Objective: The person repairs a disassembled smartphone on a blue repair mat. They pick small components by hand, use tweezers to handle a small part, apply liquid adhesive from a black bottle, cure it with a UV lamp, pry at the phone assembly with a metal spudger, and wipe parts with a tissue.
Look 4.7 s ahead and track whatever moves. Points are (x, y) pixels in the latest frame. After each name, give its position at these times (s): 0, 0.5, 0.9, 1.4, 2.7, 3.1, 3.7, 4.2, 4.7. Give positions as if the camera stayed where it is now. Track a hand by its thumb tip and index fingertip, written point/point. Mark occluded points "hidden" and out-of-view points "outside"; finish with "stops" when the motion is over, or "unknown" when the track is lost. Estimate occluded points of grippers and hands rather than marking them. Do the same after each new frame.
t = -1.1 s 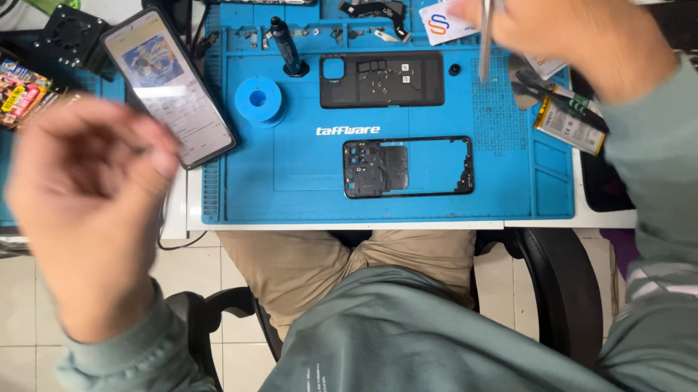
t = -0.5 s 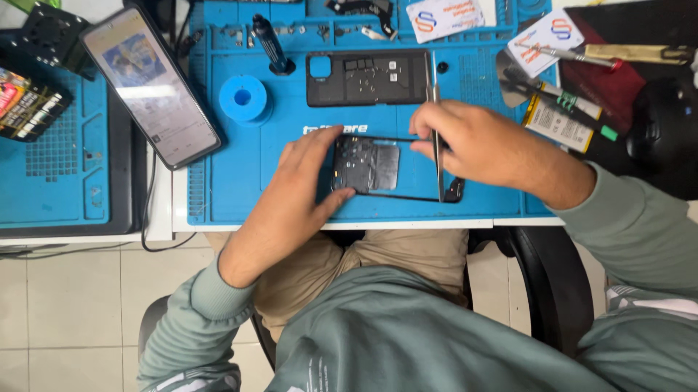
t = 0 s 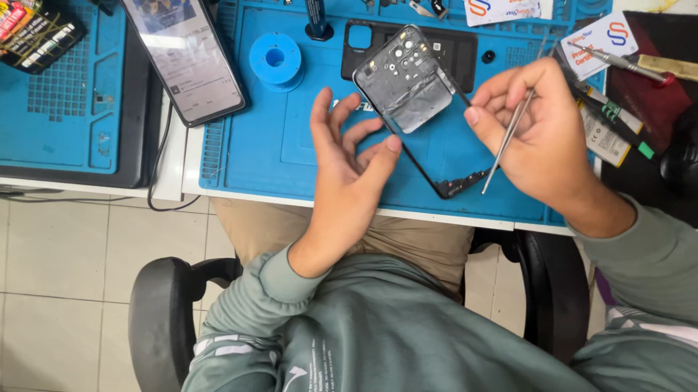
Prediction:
black phone midframe: (425, 112) (402, 156) (396, 162) stops
metal tweezers: (515, 118) (553, 128) (496, 129) (473, 134) hidden hidden (635, 255) (694, 239) (662, 174)
white tissue: hidden hidden hidden hidden hidden outside (528, 176) (450, 129) (656, 125)
left hand: (391, 149)/(335, 94) (390, 134)/(416, 120) (399, 130)/(415, 121) (394, 131)/(414, 128) (392, 130)/(409, 122) (482, 213)/(518, 156) (458, 153)/(487, 122) (433, 125)/(415, 112) (397, 135)/(411, 116)
right hand: (474, 117)/(511, 107) (497, 120)/(544, 77) (459, 136)/(480, 119) (448, 146)/(464, 137) unknown

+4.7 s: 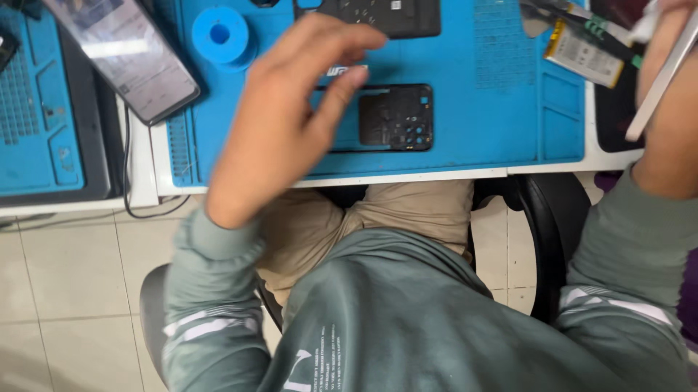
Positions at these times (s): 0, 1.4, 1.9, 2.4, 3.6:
black phone midframe: (365, 118) (366, 122) (366, 120) (365, 120) (401, 116)
metal tweezers: (663, 78) (490, 77) (485, 33) (495, 39) (617, 24)
white tissue: (650, 22) hidden hidden hidden outside
left hand: (359, 86)/(369, 61) (360, 95)/(382, 83) (363, 94)/(382, 83) (363, 93)/(382, 83) (434, 78)/(433, 60)
right hand: (602, 47)/(620, 44) (414, 94)/(427, 75) (419, 82)/(430, 62) (419, 87)/(429, 63) (468, 64)/(464, 62)

